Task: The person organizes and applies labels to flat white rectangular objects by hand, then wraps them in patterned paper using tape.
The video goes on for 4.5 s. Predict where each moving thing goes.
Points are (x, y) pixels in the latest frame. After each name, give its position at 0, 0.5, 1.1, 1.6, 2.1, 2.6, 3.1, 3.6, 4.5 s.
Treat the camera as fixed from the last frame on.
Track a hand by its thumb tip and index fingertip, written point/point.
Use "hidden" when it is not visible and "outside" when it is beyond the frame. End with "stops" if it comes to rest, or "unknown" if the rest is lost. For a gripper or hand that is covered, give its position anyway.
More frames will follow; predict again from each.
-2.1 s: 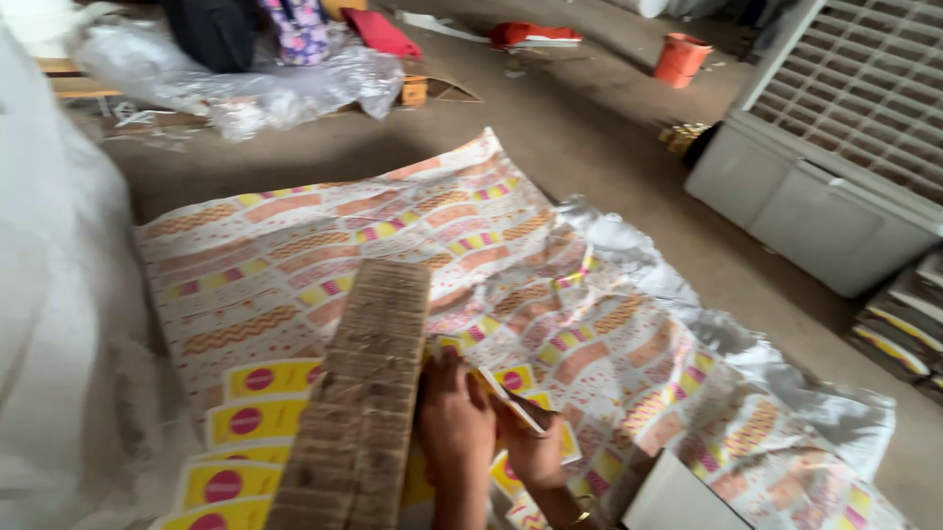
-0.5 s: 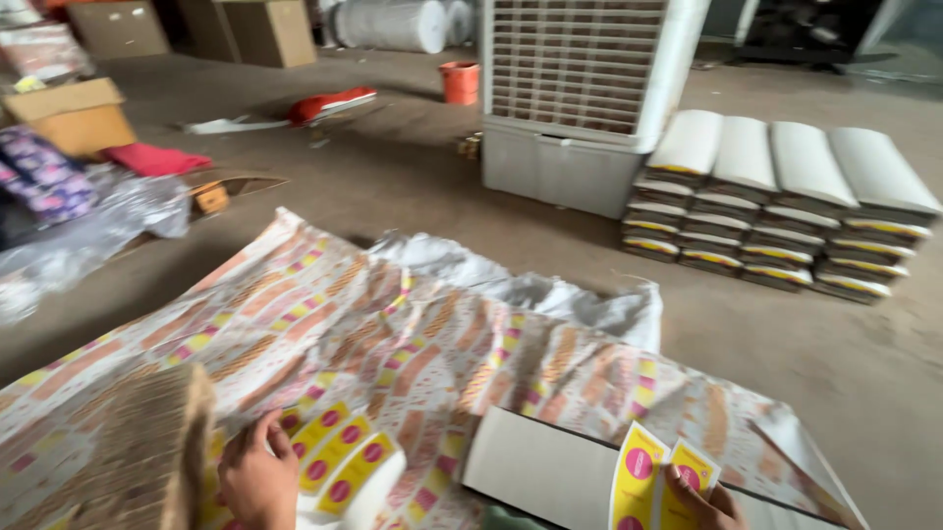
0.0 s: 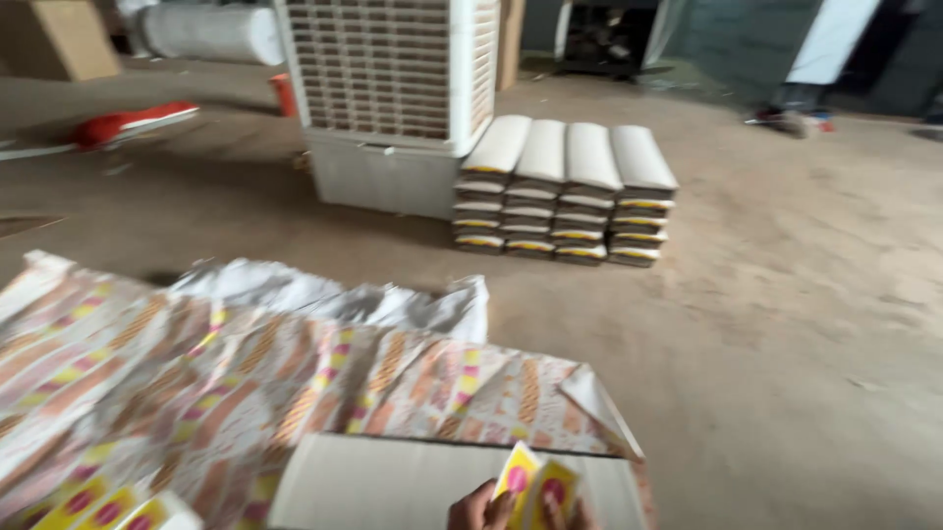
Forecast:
bunch of yellow and pink printed labels: (533, 489) outside (503, 525) outside outside outside outside (699, 511) outside
left hand: (513, 498)/(513, 488) (428, 520)/(430, 521) outside/(482, 515) outside outside outside outside (628, 491)/(602, 439) (674, 514)/(616, 445)

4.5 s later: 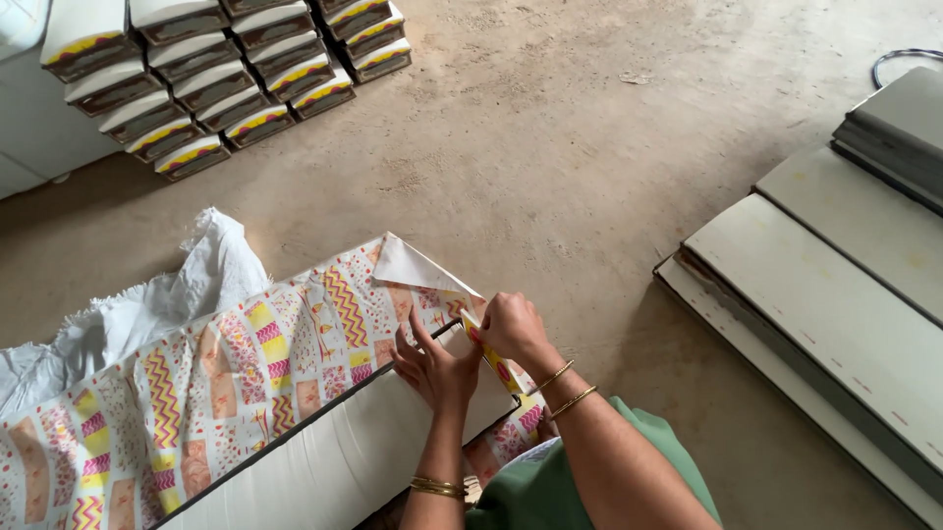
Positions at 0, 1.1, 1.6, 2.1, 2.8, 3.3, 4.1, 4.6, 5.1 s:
right hand: (484, 333)/(487, 327) (472, 322)/(480, 324) (471, 320)/(474, 305) (504, 362)/(519, 350) (505, 375)/(516, 366) (504, 350)/(510, 345) (479, 322)/(489, 318) (483, 330)/(494, 331) (505, 360)/(514, 357)

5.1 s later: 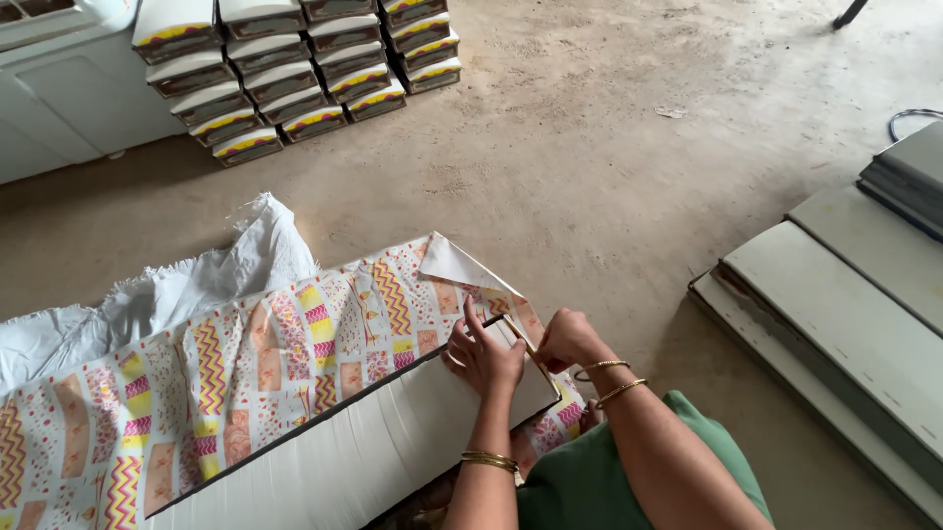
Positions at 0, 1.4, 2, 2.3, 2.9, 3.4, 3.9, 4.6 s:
beige block with rubber bands: hidden (503, 476) (460, 389) (453, 370) (512, 287) (529, 306) (542, 351) hidden
left hand: (522, 344)/(465, 300) (493, 509)/(485, 450) (441, 388)/(420, 369) (477, 372)/(405, 355) (516, 317)/(491, 281) (542, 336)/(530, 299) (558, 396)/(550, 364) (626, 394)/(628, 370)
right hand: (537, 357)/(545, 355) (538, 293)/(539, 298) (578, 243)/(570, 248) (589, 225)/(578, 232) (604, 225)/(591, 229) (602, 233)/(587, 238) (608, 230)/(593, 235) (597, 240)/(583, 245)

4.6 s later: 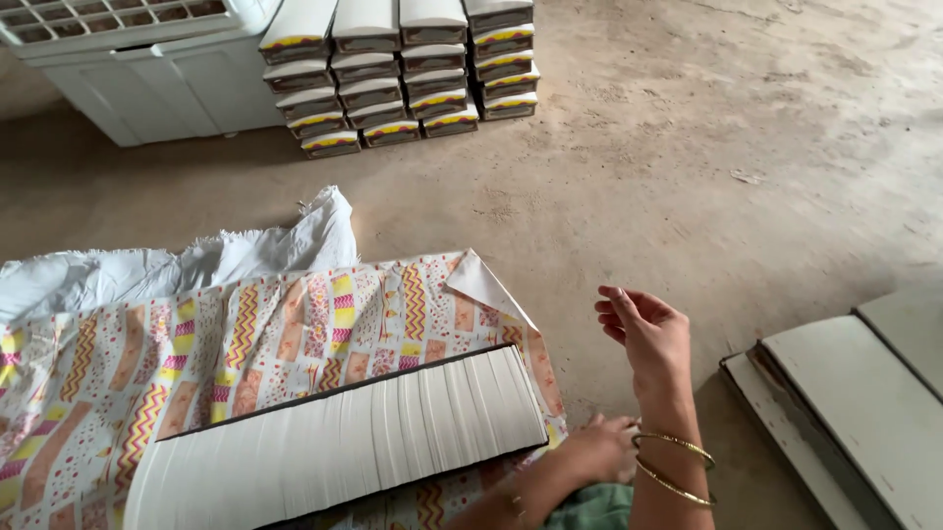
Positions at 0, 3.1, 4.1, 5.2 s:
left hand: (631, 461)/(639, 436) outside outside outside
right hand: (616, 290)/(602, 293) (536, 320)/(542, 305) outside outside

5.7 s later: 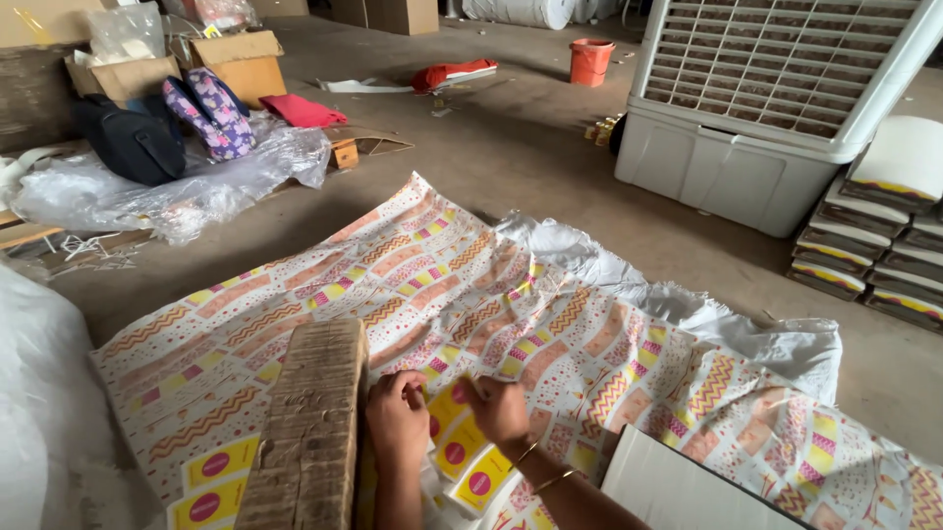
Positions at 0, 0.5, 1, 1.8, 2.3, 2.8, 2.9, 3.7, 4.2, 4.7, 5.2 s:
bunch of yellow and pink printed labels: (446, 405) (451, 413) (554, 355) outside outside outside outside outside outside outside outside
left hand: (415, 388)/(420, 378) (408, 388)/(413, 378) (413, 393)/(419, 384) outside outside outside outside outside outside outside outside
right hand: (460, 384)/(472, 403) (467, 378)/(474, 396) (571, 328)/(578, 336) outside outside outside outside outside outside outside outside

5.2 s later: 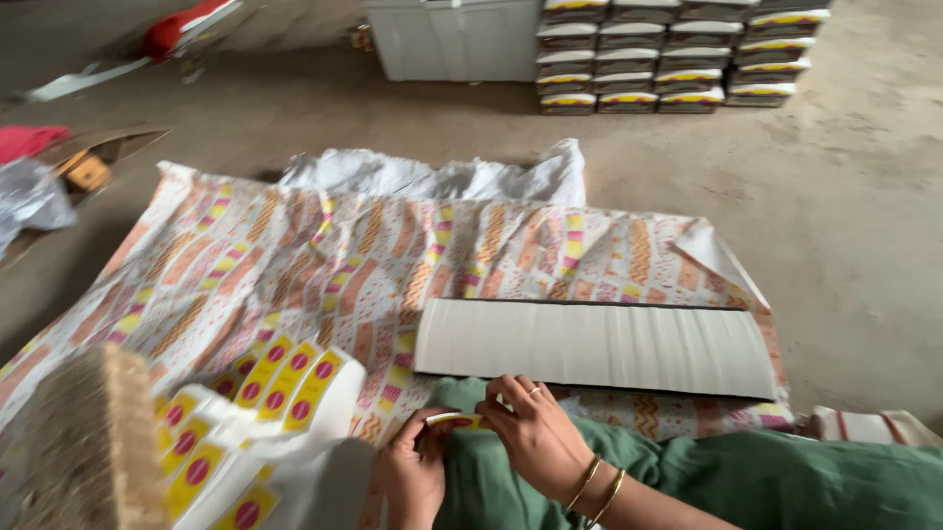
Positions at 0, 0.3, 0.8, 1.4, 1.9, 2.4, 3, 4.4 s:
bunch of yellow and pink printed labels: (454, 420) (576, 362) (821, 358) (765, 355) (764, 354) (756, 357) (747, 359) (743, 349)
left hand: (444, 421)/(452, 412) (557, 352)/(563, 342) (726, 322)/(715, 285) (777, 334)/(727, 273) (779, 335)/(723, 275) (772, 334)/(724, 275) (760, 334)/(723, 274) (752, 336)/(721, 274)
right hand: (489, 426)/(479, 410) (590, 359)/(586, 347) (817, 324)/(825, 327) (770, 329)/(778, 324) (772, 324)/(771, 322) (752, 328)/(758, 330) (747, 333)/(752, 332) (747, 383)/(758, 375)

